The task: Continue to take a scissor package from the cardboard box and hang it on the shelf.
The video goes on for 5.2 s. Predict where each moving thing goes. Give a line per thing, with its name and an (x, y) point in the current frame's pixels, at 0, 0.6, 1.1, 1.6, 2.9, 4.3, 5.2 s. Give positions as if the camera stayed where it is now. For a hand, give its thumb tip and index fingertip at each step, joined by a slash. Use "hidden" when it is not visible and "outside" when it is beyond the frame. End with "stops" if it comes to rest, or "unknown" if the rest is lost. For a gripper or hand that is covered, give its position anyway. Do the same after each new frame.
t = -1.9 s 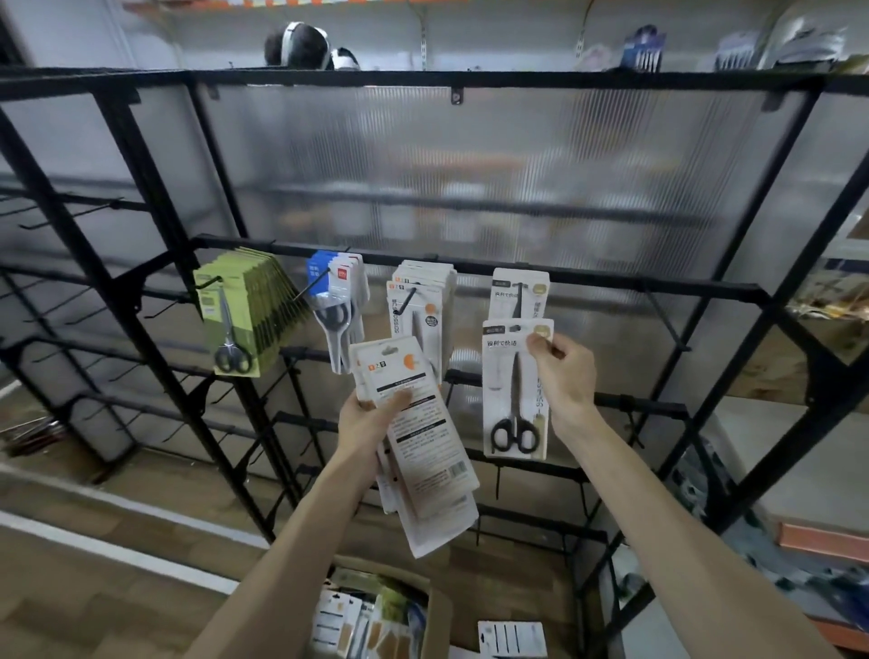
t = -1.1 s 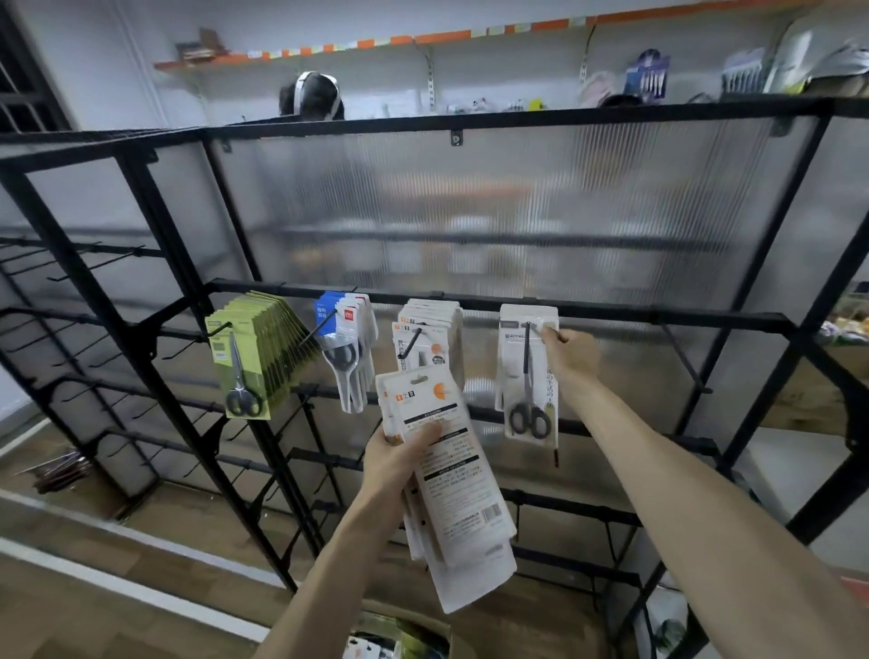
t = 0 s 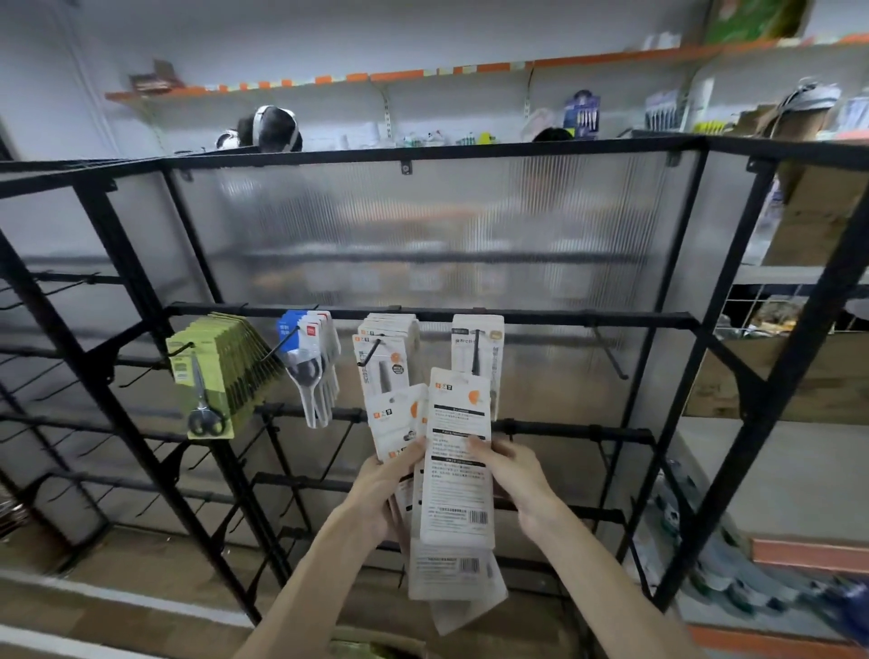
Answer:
white and orange scissor package: (458, 458) (418, 449) (326, 460) (337, 428) (326, 362) hidden hidden
white and orange scissor package: (451, 571) (353, 486) (302, 477) (288, 478) (293, 479) (371, 391) (345, 371)
white and orange scissor package: hidden hidden hidden hidden (242, 502) (267, 481) (303, 471)
white and orange scissor package: (401, 435) (319, 425) (284, 415) (273, 419) (284, 402) (288, 398) (272, 446)
left hand: (428, 446)/(430, 451) (342, 436)/(342, 438) (306, 433)/(309, 434) (289, 439)/(294, 442) (292, 431)/(298, 430) (304, 417)/(304, 420) (285, 427)/(290, 420)
right hand: (464, 440)/(463, 441) (421, 433)/(417, 423) (377, 398)/(348, 419) (369, 393)/(368, 399) (300, 424)/(313, 426) (389, 364)/(393, 370) (340, 426)/(342, 426)

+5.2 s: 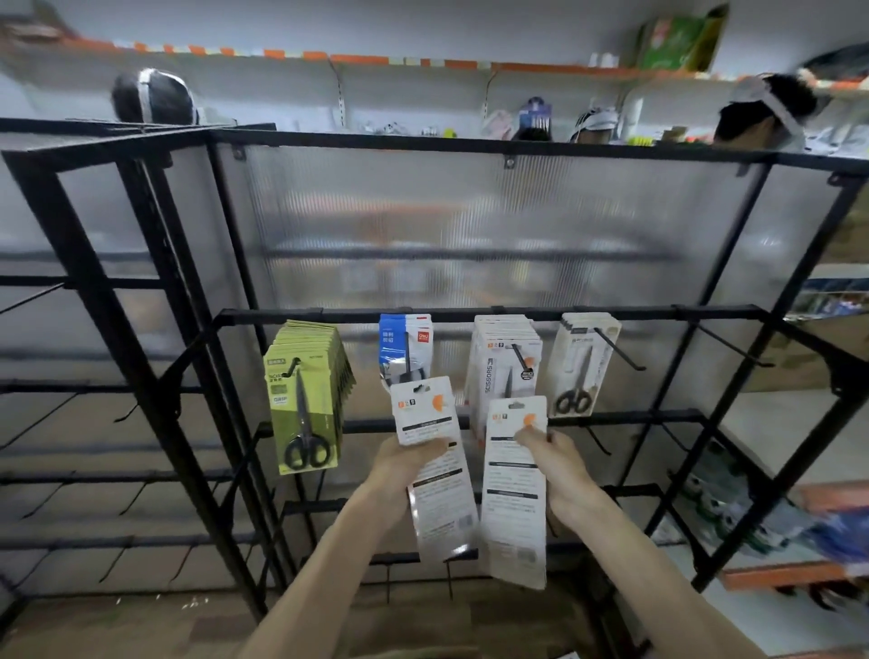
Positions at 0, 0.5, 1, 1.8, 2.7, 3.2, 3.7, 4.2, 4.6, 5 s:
white and orange scissor package: (515, 492) (493, 514) (540, 516) (519, 430) (525, 372) (525, 372) hidden hidden hidden hidden
white and orange scissor package: (436, 469) (448, 493) (449, 505) (419, 482) (495, 416) (540, 449) (522, 420) (507, 399) stops
left hand: (452, 446)/(447, 438) (451, 464)/(453, 456) (470, 477)/(469, 468) (431, 454)/(429, 444) (507, 410)/(509, 412) (456, 425)/(450, 394) (444, 440)/(443, 411) (453, 441)/(460, 418) (487, 485)/(488, 435) (504, 566)/(501, 501)
right hand: (513, 437)/(505, 437) (485, 417)/(446, 446) (523, 451)/(526, 445) (521, 392)/(521, 395) (494, 401)/(496, 400) (576, 396)/(558, 398) (556, 371)/(544, 376) (556, 404)/(560, 398) (566, 450)/(571, 431) (585, 532)/(585, 474)

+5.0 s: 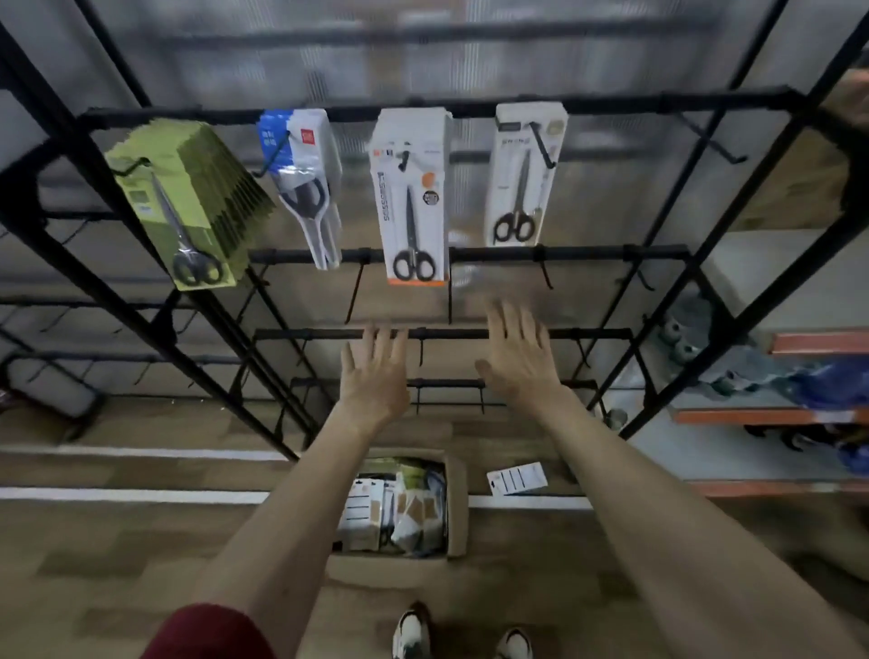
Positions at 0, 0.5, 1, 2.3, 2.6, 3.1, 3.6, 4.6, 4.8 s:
white and orange scissor package: (516, 478) (516, 478) (516, 478) (516, 481) (510, 479) (484, 484) (379, 519) (412, 521) (410, 522)
left hand: (391, 382)/(398, 326) (438, 458)/(450, 423) (462, 492)/(474, 469) (474, 482)/(483, 475) (474, 483)/(484, 472) (451, 479)/(458, 459) (354, 505)/(357, 501) (380, 512)/(362, 504) (385, 514)/(376, 506)
right hand: (479, 358)/(494, 303) (494, 454)/(497, 426) (502, 502)/(502, 486) (489, 491)/(485, 475) (491, 481)/(486, 470) (489, 478)/(485, 474) (382, 525)/(386, 512) (416, 503)/(427, 493) (402, 509)/(425, 494)

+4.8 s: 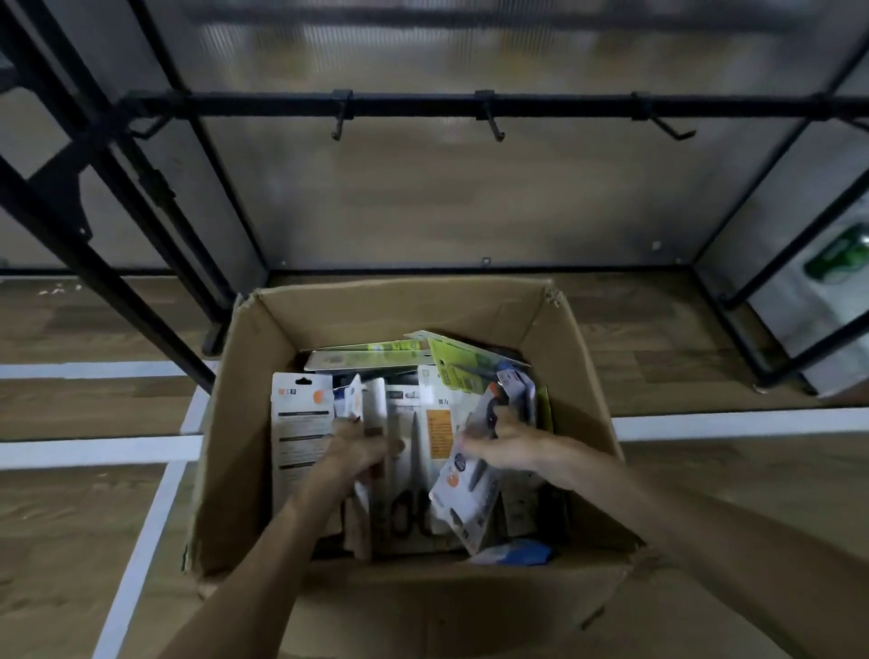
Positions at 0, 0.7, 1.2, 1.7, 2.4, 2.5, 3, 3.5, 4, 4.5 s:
white and orange scissor package: (472, 465) (443, 453) (426, 461) (392, 449) (377, 408) (384, 405) (390, 406) (349, 301) hidden hidden
white scissor package with orange back label: hidden hidden (489, 457) (450, 453) (408, 439) (419, 444) (431, 446) (395, 344) hidden hidden
bunch of assorted scissor packages: (367, 465) (369, 465) (372, 484) (368, 517) (438, 496) (443, 503) (441, 516) (395, 447) hidden hidden
left hand: (402, 452)/(376, 439) (409, 403)/(364, 414) (446, 415)/(386, 407) (415, 418)/(375, 399) (413, 409)/(408, 428) (420, 429)/(410, 427) (437, 427)/(415, 428) (394, 330)/(383, 337) unknown
right hand: (452, 429)/(497, 400) (428, 423)/(470, 396) (453, 448)/(485, 391) (425, 433)/(463, 398) (408, 430)/(432, 406) (400, 437)/(441, 412) (411, 428)/(469, 408) (394, 353)/(407, 326) unknown

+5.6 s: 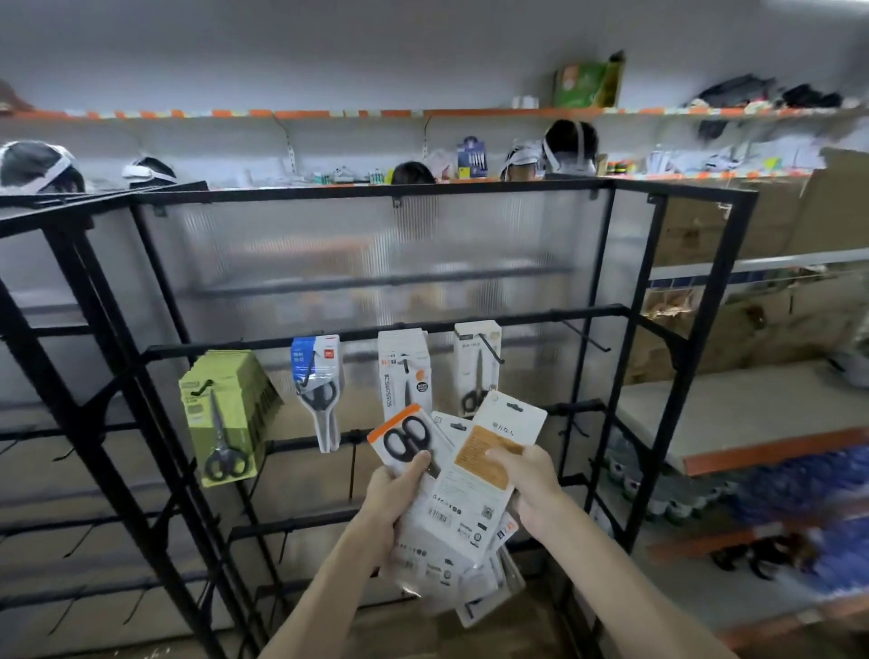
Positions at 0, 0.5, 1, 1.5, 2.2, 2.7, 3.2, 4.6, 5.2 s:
white and orange scissor package: (418, 462) (400, 453) (347, 455) (395, 466) (457, 438) (459, 435) (453, 431) stops
white scissor package with orange back label: (482, 476) (473, 454) (417, 428) (490, 408) (515, 406) (520, 401) (513, 410) (494, 397) (481, 365)
bunch of assorted scissor packages: (451, 564) (406, 515) (355, 520) (399, 534) (467, 498) (469, 501) (462, 493) stops
left hand: (432, 457)/(434, 477) (391, 425)/(389, 444) (343, 428)/(342, 451) (389, 439)/(390, 459) (452, 416)/(449, 444) (455, 410)/(449, 429) (446, 404)/(442, 425) stops
right hand: (486, 459)/(485, 451) (450, 369)/(450, 388) (416, 396)/(416, 392) (502, 382)/(513, 375) (529, 388)/(538, 382) (532, 379)/(535, 372) (526, 388)/(533, 378) (503, 373)/(498, 379) (488, 371)/(499, 388)

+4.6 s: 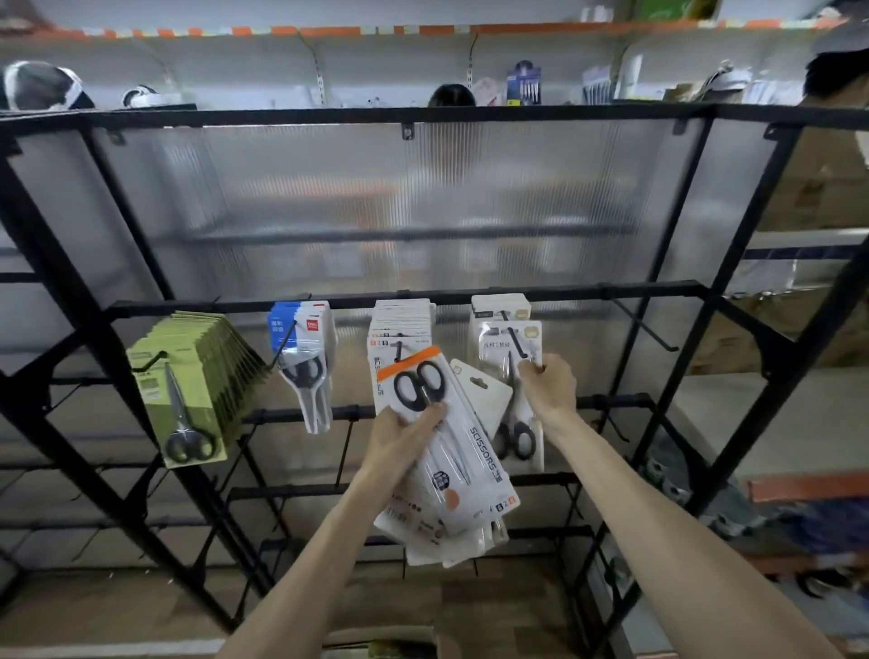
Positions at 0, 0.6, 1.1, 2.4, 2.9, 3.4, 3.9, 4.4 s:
white and orange scissor package: (447, 438) (450, 440) (464, 446) (467, 577) (396, 563) (407, 481) (388, 426) (392, 409)
white scissor package with orange back label: (513, 394) (501, 350) stops
bunch of assorted scissor packages: (441, 530) (450, 531) (465, 533) outside (329, 574) (293, 492) (304, 465) (290, 458)
left hand: (445, 407)/(440, 431) (448, 404)/(443, 427) (464, 415)/(459, 434) (402, 588)/(395, 589) (338, 531)/(335, 521) (299, 454)/(296, 447) (308, 427)/(305, 421) (294, 424)/(289, 415)
right hand: (526, 366)/(520, 374) (506, 365)/(519, 387) (496, 448)/(515, 455) (448, 635)/(517, 563) (393, 540)/(387, 526) (416, 408)/(436, 409) (407, 355)/(411, 356) (409, 345)/(412, 348)

